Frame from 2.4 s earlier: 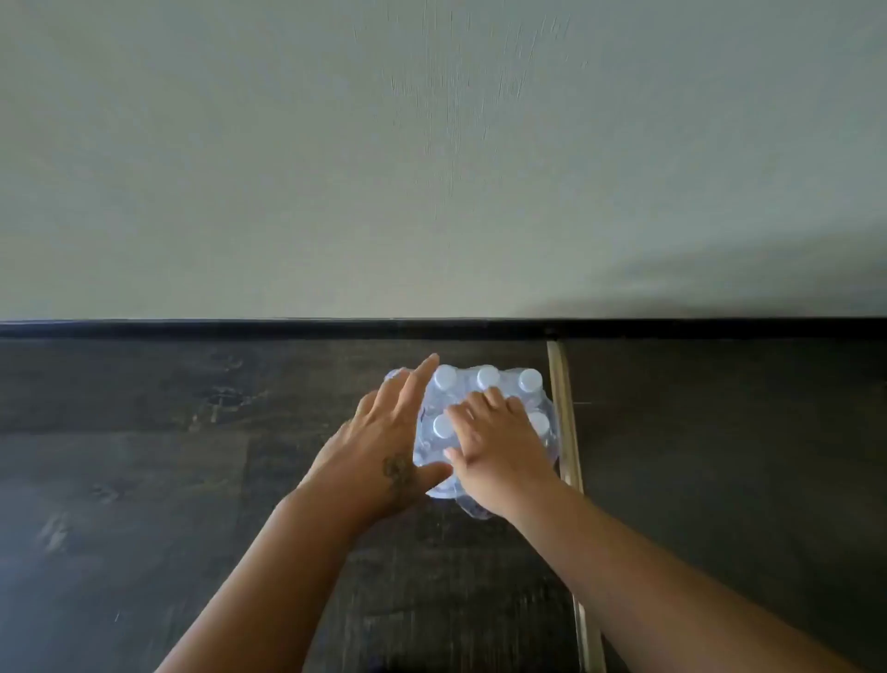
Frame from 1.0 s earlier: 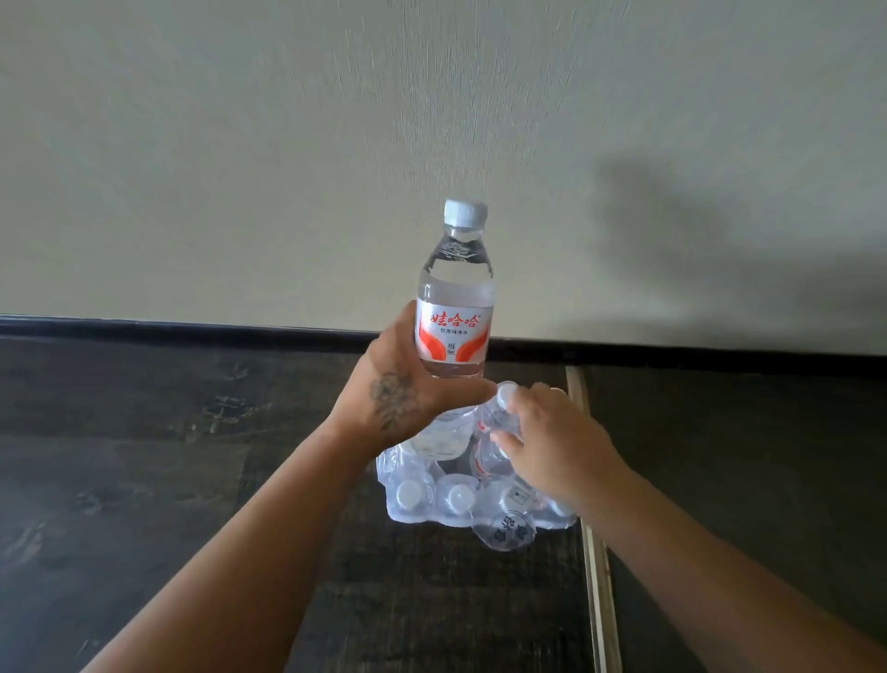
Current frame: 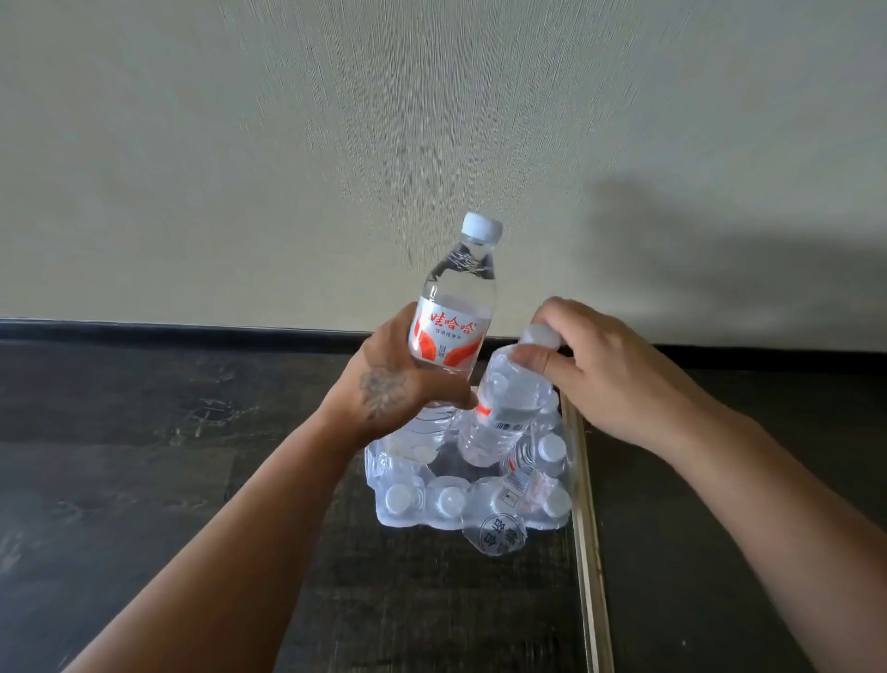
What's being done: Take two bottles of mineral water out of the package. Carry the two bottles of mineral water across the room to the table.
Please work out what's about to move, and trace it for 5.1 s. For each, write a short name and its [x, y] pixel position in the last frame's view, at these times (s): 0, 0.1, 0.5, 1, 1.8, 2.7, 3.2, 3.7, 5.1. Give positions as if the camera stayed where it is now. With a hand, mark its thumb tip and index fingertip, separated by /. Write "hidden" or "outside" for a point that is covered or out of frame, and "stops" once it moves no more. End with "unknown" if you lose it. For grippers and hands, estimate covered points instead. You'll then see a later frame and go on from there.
clear water bottle with red and white label: [448, 337] [445, 335] [433, 323] [439, 318] [421, 309] hidden hidden hidden hidden
clear water bottle with red and white label: [507, 397] [515, 384] [522, 339] [505, 342] [506, 327] hidden hidden hidden hidden
left hand: [469, 400]/[452, 343] [470, 400]/[451, 341] [466, 381]/[448, 330] [474, 380]/[451, 316] [470, 351]/[443, 310] unknown
right hand: [510, 350]/[548, 347] [522, 330]/[565, 331] [536, 282]/[577, 280] [481, 329]/[503, 298] [473, 415]/[480, 346] unknown

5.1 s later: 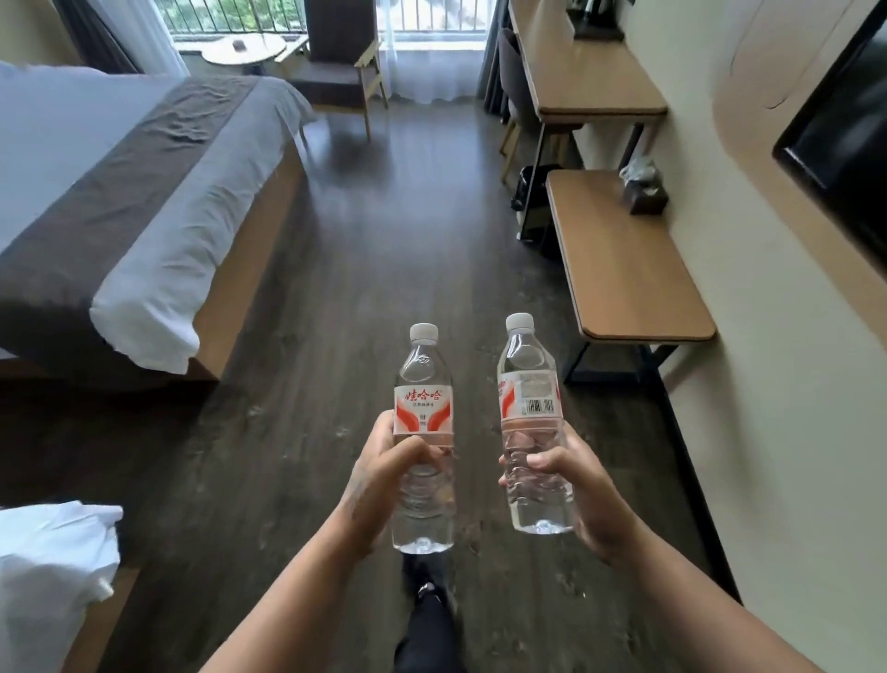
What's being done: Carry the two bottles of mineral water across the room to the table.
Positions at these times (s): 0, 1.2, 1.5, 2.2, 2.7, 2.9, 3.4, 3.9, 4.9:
clear water bottle with red and white label: [423, 438] [418, 55] [414, 21] outside outside outside outside outside outside
clear water bottle with red and white label: [532, 425] [462, 52] [451, 23] outside outside outside outside outside outside
left hand: [435, 459]/[431, 427] [423, 46]/[422, 65] [416, 11]/[417, 30] outside outside outside outside outside outside
right hand: [526, 468]/[513, 432] [458, 50]/[456, 68] [445, 20]/[446, 38] outside outside outside outside outside outside

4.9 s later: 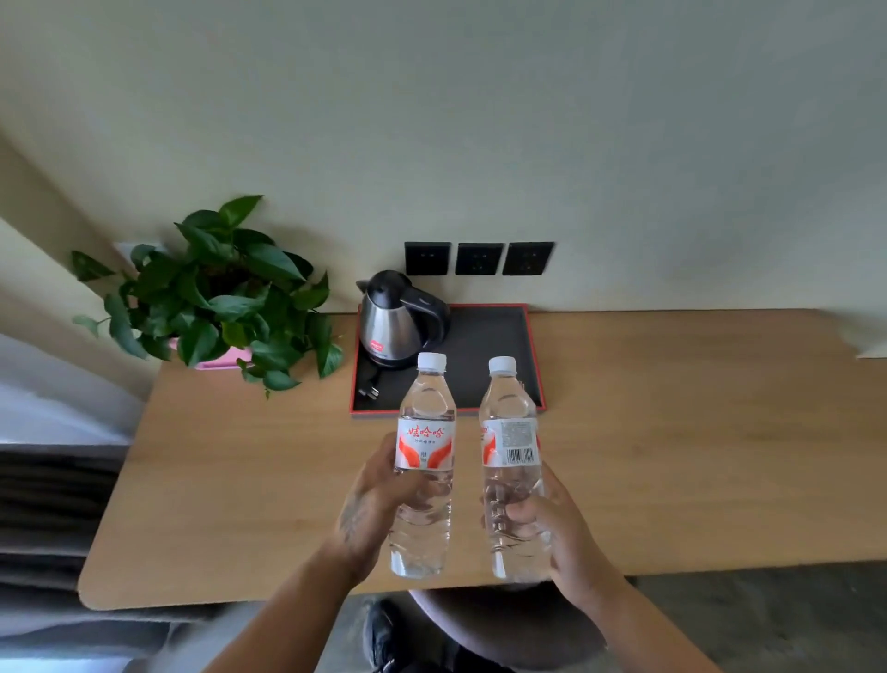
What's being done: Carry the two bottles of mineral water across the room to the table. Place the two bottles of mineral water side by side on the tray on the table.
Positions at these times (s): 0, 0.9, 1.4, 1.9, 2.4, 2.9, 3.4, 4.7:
clear water bottle with red and white label: [424, 466] [503, 332] [493, 285] [491, 299] [489, 299] [498, 296] stops
clear water bottle with red and white label: [511, 469] [548, 326] [528, 288] [525, 301] [521, 297] stops
left hand: [433, 495]/[435, 455] [505, 365]/[497, 322] [498, 309]/[489, 272] [495, 319]/[486, 288] [495, 316]/[480, 285] [502, 279]/[509, 269] [503, 277]/[508, 268] [498, 278]/[499, 262]
right hand: [508, 513]/[493, 473] [536, 360]/[538, 320] [521, 321]/[526, 285] [518, 328]/[520, 297] [519, 321]/[523, 288] [539, 259]/[529, 261] [529, 279]/[535, 270] [521, 276]/[543, 266]

